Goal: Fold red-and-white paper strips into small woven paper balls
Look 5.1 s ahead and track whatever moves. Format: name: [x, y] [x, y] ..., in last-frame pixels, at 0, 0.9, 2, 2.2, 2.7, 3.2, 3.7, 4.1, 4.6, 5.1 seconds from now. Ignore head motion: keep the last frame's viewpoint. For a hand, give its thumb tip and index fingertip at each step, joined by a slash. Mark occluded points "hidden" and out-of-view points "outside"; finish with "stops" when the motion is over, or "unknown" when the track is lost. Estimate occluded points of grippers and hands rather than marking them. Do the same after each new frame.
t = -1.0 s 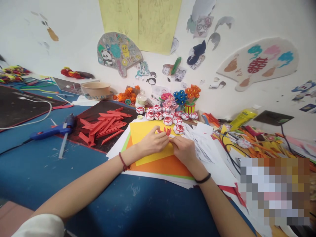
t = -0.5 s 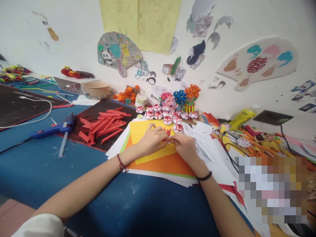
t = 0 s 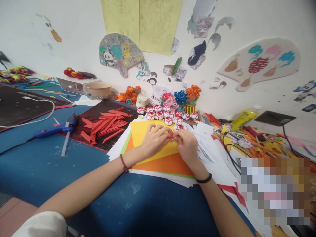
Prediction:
left hand: [171, 138]/[168, 139] [169, 133]/[168, 133] [169, 131]/[169, 130] [169, 134]/[173, 137] [169, 131]/[163, 132] [163, 131]/[160, 135] [166, 137]/[163, 142] [168, 137]/[164, 141] [171, 138]/[164, 143] [168, 134]/[166, 134]
right hand: [178, 136]/[174, 139] [172, 134]/[173, 134] [188, 124]/[182, 121] [184, 126]/[175, 126] [178, 133]/[179, 124] [169, 138]/[169, 134] [171, 136]/[172, 138] [172, 134]/[173, 136] [172, 135]/[171, 135] [181, 129]/[173, 128]

